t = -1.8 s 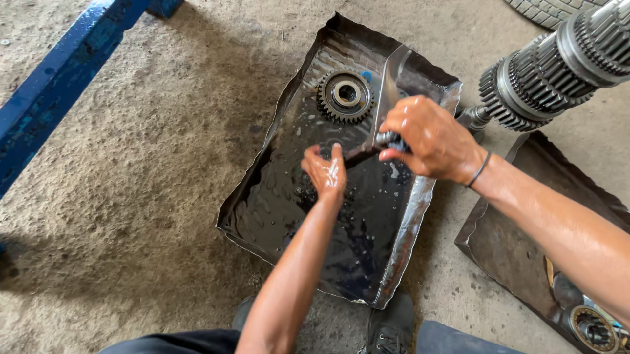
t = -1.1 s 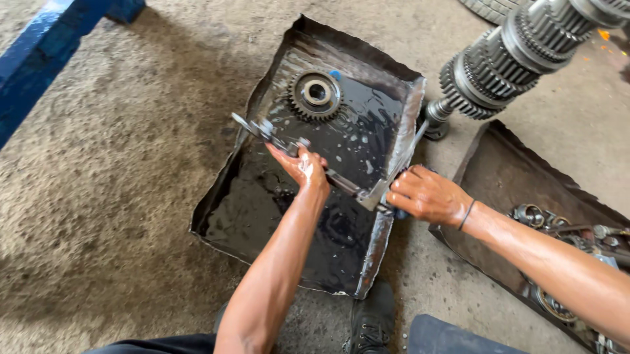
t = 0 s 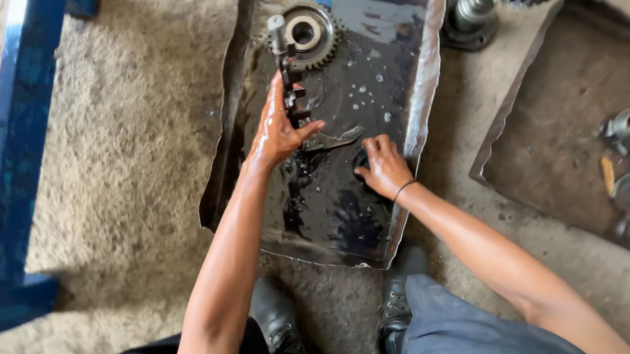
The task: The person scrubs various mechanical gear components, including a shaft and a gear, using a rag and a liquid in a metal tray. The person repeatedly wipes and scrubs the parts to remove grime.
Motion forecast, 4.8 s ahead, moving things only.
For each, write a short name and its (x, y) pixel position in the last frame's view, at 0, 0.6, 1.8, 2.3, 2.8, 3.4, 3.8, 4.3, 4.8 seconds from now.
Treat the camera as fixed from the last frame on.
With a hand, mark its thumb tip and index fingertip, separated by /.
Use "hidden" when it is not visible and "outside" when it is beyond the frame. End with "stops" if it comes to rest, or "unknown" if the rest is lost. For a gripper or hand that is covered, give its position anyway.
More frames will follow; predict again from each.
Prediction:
metal shift fork with shaft: (293, 98) (295, 97) (315, 108) (314, 107) (313, 102) (314, 102) (311, 102) (316, 103) (318, 110)
dark wet rag: (362, 160) (368, 162) hidden hidden hidden (338, 164) (325, 176) (338, 153) (334, 142)
left hand: (323, 125)/(286, 65) (310, 52)/(313, 53) (339, 89)/(343, 85) (337, 88)/(341, 87) (334, 85)/(340, 85) (336, 83)/(339, 83) (332, 83)/(334, 83) (337, 85)/(340, 84) (340, 95)/(346, 92)
right hand: (356, 170)/(363, 139) (356, 185)/(354, 171) (323, 168)/(312, 159) (328, 167)/(311, 164) (328, 174)/(309, 150) (357, 178)/(341, 173) (331, 183)/(324, 172) (344, 157)/(339, 148) (332, 108)/(331, 102)

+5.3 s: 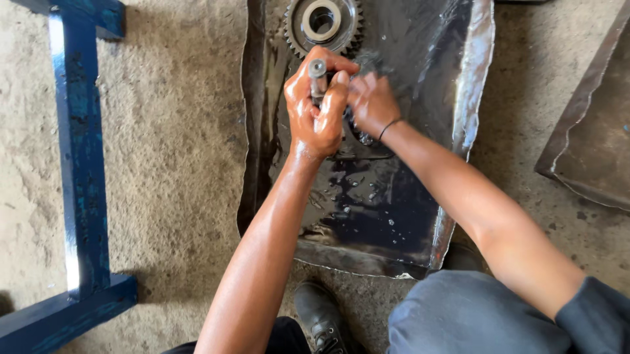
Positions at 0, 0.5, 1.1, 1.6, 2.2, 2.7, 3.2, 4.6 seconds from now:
metal shift fork with shaft: (318, 99) (320, 93) (315, 90) (315, 93) (315, 93) (316, 94) (314, 87) (316, 110)
dark wet rag: (366, 71) (342, 112) (336, 158) (340, 151) (333, 152) (339, 152) (342, 139) (407, 66)
left hand: (342, 76)/(350, 71) (345, 67)/(353, 62) (337, 64)/(348, 58) (338, 63)/(348, 59) (337, 64)/(346, 60) (339, 66)/(348, 61) (333, 63)/(345, 59) (309, 57)/(323, 55)
right hand: (355, 104)/(340, 94) (349, 133)/(335, 122) (344, 154)/(340, 143) (342, 142)/(336, 132) (345, 145)/(340, 141) (341, 132)/(339, 124) (351, 129)/(342, 117) (397, 89)/(400, 52)

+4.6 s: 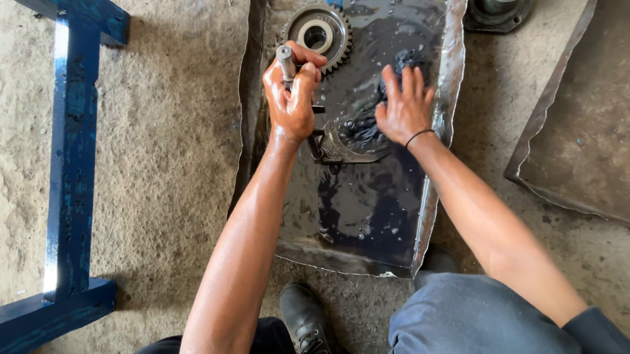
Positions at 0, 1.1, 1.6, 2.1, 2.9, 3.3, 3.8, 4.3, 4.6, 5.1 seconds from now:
metal shift fork with shaft: (311, 113) (303, 112) (303, 112) (281, 101) (288, 114) (290, 113) (294, 117) (292, 114) (292, 110) (293, 115)
dark wet rag: (394, 87) (305, 48) (315, 56) (285, 67) (299, 97) (298, 70) (293, 75) (295, 91) stops
left hand: (307, 67)/(319, 66) (292, 51)/(296, 46) (293, 53)/(301, 36) (242, 48)/(286, 20) (253, 59)/(298, 33) (255, 53)/(297, 27) (261, 56)/(298, 26) (256, 54)/(292, 23) (255, 52)/(294, 20) (259, 60)/(295, 23)
right hand: (385, 106)/(387, 74) (320, 60)/(311, 37) (336, 54)/(330, 41) (301, 95)/(289, 73) (312, 99)/(296, 74) (313, 76)/(301, 54) (308, 90)/(286, 65) (310, 102)/(291, 74) (310, 99)/(293, 73) (311, 93)/(293, 72)

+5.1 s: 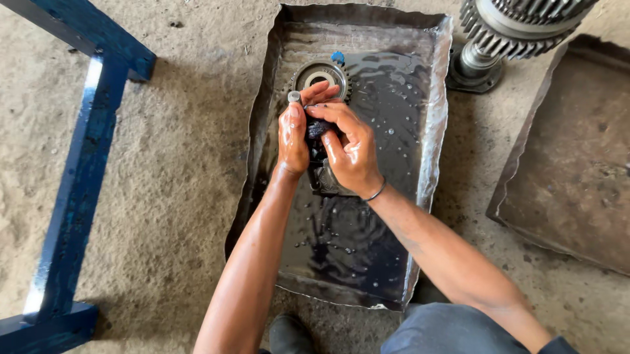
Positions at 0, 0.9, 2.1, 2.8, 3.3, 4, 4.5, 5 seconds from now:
metal shift fork with shaft: (313, 152) (312, 145) (304, 144) (300, 138) (306, 144) (304, 145) (298, 146) (301, 140)
dark wet rag: (318, 132) (364, 123) (322, 125) (314, 146) (333, 147) (316, 166) (314, 173) (315, 159)
left hand: (293, 107)/(323, 82) (295, 105)/(325, 86) (280, 103)/(317, 86) (275, 102)/(313, 85) (278, 102)/(316, 87) (282, 109)/(317, 93) (268, 106)/(308, 91) (278, 103)/(314, 89)
right hand: (330, 136)/(317, 118) (379, 118)/(374, 101) (330, 136)/(333, 119) (330, 153)/(322, 140) (335, 143)/(343, 136) (310, 172)/(315, 153) (311, 183)/(315, 159) (323, 167)/(317, 142)

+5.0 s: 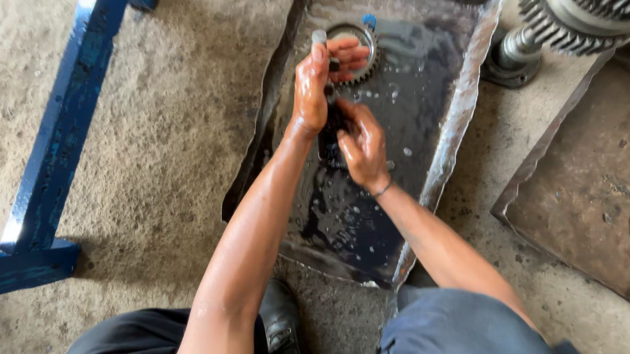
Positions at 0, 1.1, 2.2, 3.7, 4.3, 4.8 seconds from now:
dark wet rag: (336, 126) (390, 133) (371, 121) (381, 141) (350, 122) (335, 144)
right hand: (343, 137)/(340, 108) (414, 113)/(415, 105) (372, 122)/(370, 108) (384, 134)/(375, 120) (359, 131)/(360, 124) (343, 142)/(341, 130)

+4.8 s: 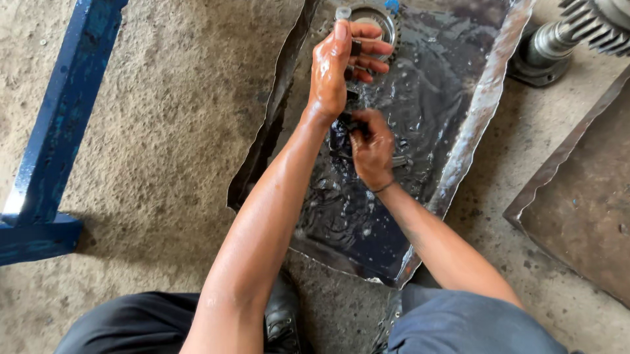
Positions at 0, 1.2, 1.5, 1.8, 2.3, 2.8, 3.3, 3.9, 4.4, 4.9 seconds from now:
metal shift fork with shaft: (349, 95) (341, 101) (338, 104) (341, 100) (342, 102) (349, 103) (348, 106) (351, 102) (350, 100) (355, 103)
dark wet rag: (345, 134) (390, 121) (389, 135) (398, 106) (360, 76) (359, 104) (364, 79) (363, 104) (362, 101) (409, 103)
left hand: (334, 34)/(371, 35) (325, 32)/(365, 37) (321, 39)/(361, 42) (326, 30)/(365, 35) (330, 33)/(372, 35) (340, 40)/(377, 39) (338, 40)/(376, 40) (345, 35)/(384, 38) (343, 38)/(380, 37) (350, 37)/(385, 38)
right hand: (354, 132)/(354, 120) (408, 111)/(403, 103) (398, 132)/(391, 117) (403, 136)/(397, 115) (361, 86)/(364, 70) (363, 100)/(363, 80) (367, 93)/(364, 78) (369, 102)/(368, 94) (368, 105)/(368, 95) (406, 104)/(418, 89)

